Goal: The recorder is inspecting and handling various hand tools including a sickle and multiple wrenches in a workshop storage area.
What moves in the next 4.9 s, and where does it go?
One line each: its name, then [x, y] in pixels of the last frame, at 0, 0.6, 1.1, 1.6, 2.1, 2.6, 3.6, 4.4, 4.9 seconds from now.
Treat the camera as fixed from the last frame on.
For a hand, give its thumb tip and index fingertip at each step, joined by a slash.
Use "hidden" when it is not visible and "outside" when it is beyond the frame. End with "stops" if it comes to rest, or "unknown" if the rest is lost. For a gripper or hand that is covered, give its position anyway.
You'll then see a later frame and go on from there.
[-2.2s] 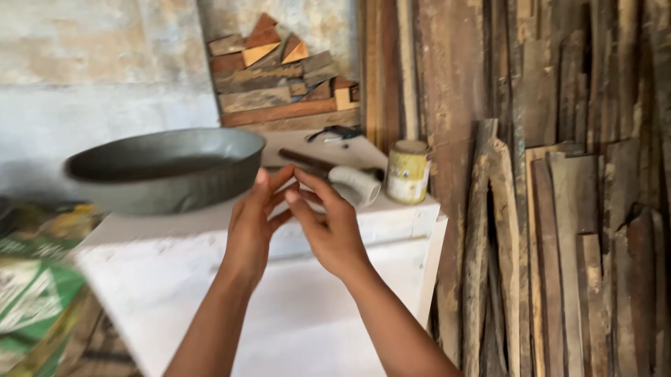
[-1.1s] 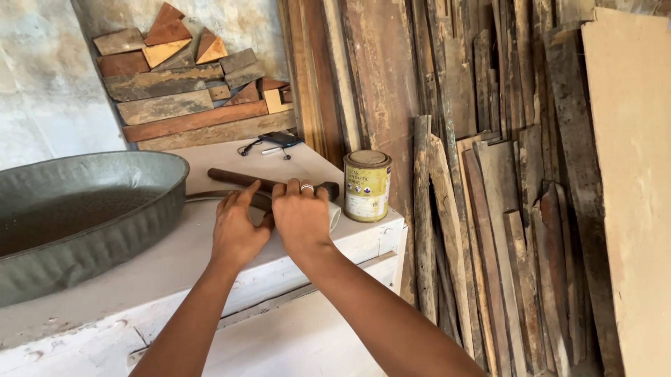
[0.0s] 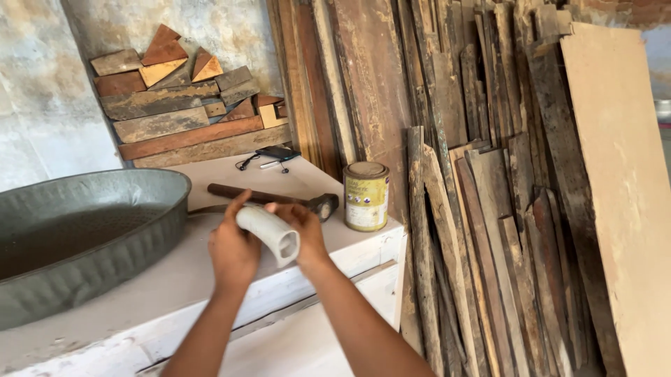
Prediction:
sickle with white handle: [250, 218] [290, 170] [291, 167] [233, 186] [210, 194] [214, 189] outside outside outside
left hand: [267, 214]/[248, 192] [294, 168]/[277, 153] [297, 164]/[277, 142] [263, 171]/[247, 138] [209, 163]/[212, 166] [223, 165]/[251, 170] [534, 263]/[574, 278] outside outside
right hand: [279, 207]/[273, 211] [287, 192]/[286, 187] [310, 170]/[291, 178] [281, 176]/[273, 208] [268, 171]/[254, 180] [318, 160]/[291, 159] outside/[667, 289] outside outside

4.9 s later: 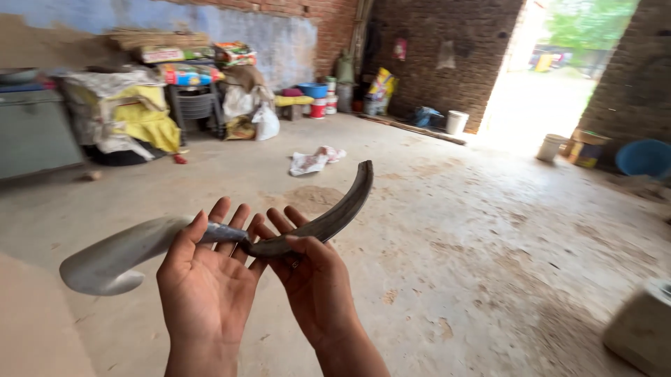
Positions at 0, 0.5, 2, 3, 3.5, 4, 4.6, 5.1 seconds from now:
sickle with white handle: [241, 240] [355, 188] [378, 120] [340, 111] [297, 116] [292, 105] [282, 108] [278, 100]
left hand: [195, 218]/[225, 204] [334, 166]/[344, 163] [365, 103]/[369, 103] [324, 93]/[333, 99] [275, 98]/[286, 107] [271, 87]/[285, 95] [269, 92]/[274, 97] [258, 83]/[269, 89]
right hand: [298, 238]/[289, 210] [388, 194]/[383, 173] [408, 118]/[395, 113] [368, 107]/[353, 103] [323, 112]/[308, 108] [320, 100]/[306, 96] [313, 101]/[297, 100] [304, 93]/[296, 92]

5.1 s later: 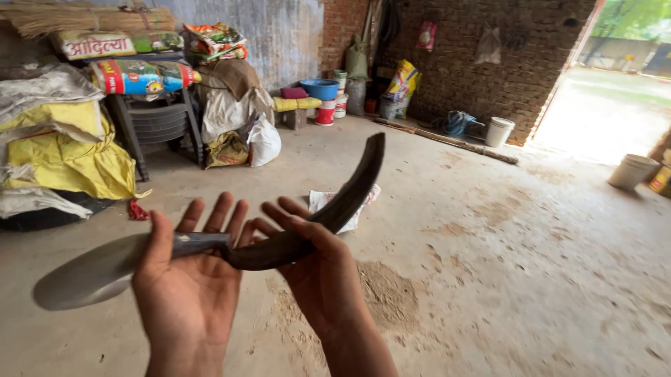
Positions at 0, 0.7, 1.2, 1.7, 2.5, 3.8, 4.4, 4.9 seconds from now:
sickle with white handle: [224, 245] [210, 158] [241, 141] [275, 120] [271, 91] [322, 73] [324, 61] [331, 56]
left hand: [150, 215]/[202, 204] [168, 124]/[200, 129] [225, 115]/[240, 119] [260, 98]/[271, 103] [266, 77]/[271, 73] [321, 66]/[322, 63] [323, 54]/[324, 51] [327, 46]/[330, 47]
right hand: [300, 220]/[279, 199] [265, 150]/[250, 131] [286, 142]/[280, 127] [310, 117]/[303, 106] [306, 86]/[296, 82] [358, 66]/[341, 64] [352, 55]/[341, 55] [357, 53]/[347, 52]

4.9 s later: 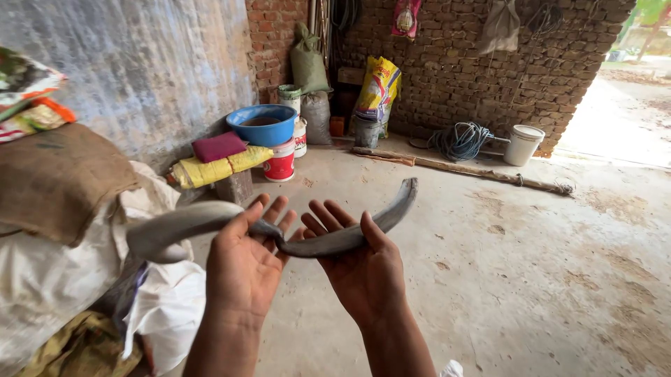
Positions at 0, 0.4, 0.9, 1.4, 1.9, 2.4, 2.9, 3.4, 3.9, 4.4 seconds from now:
sickle with white handle: [278, 238] [300, 185] [297, 143] [291, 104] [304, 90] [315, 86] [316, 85] [321, 76] [327, 70] [317, 70]
left hand: [255, 210]/[267, 198] [277, 162]/[283, 153] [268, 122]/[277, 120] [269, 80]/[275, 81] [289, 68]/[292, 70] [303, 67]/[303, 69] [305, 67]/[308, 68] [312, 61]/[317, 62] [320, 63]/[322, 64] [310, 66]/[310, 66]
right hand: [370, 213]/[327, 203] [373, 158]/[336, 152] [351, 121]/[324, 122] [338, 97]/[334, 94] [342, 88]/[341, 86] [348, 82]/[347, 80] [347, 82]/[346, 81] [349, 75]/[348, 74] [349, 68]/[347, 67] [336, 68]/[333, 68]

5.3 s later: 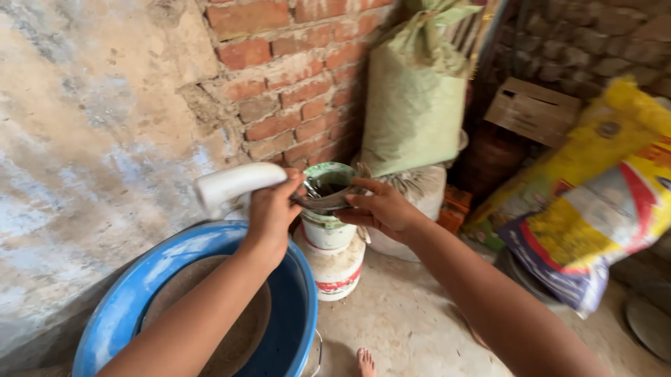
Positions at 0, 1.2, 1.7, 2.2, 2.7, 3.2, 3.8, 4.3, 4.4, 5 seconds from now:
sickle with white handle: [299, 195] [335, 202] [325, 205] [317, 203] [322, 178] [322, 178] hidden hidden hidden hidden
left hand: [295, 177]/[297, 175] [339, 207]/[336, 205] [329, 209]/[319, 211] [315, 223]/[310, 216] [278, 198]/[276, 199] outside unknown
right hand: [351, 196]/[350, 183] [337, 219]/[336, 229] [329, 226]/[324, 222] [324, 223]/[321, 218] [307, 183]/[297, 182] [130, 294]/[95, 370] unknown

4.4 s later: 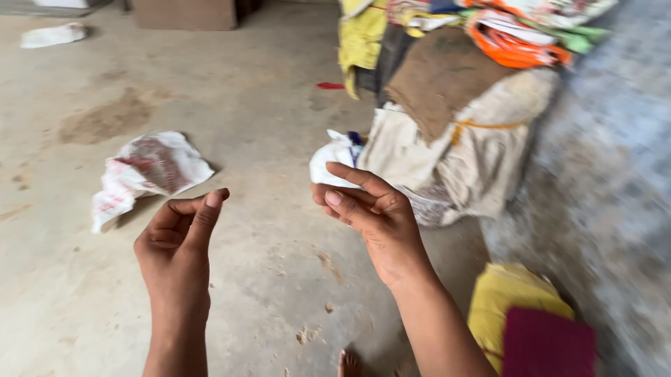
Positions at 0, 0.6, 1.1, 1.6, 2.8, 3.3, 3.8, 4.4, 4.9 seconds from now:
left hand: [213, 199]/[214, 206] [145, 140]/[154, 143] [63, 81]/[83, 87] [109, 51]/[116, 51] outside outside outside outside outside
right hand: [333, 197]/[328, 170] [258, 104]/[241, 107] [175, 44]/[162, 49] [184, 19]/[173, 30] outside outside outside outside outside

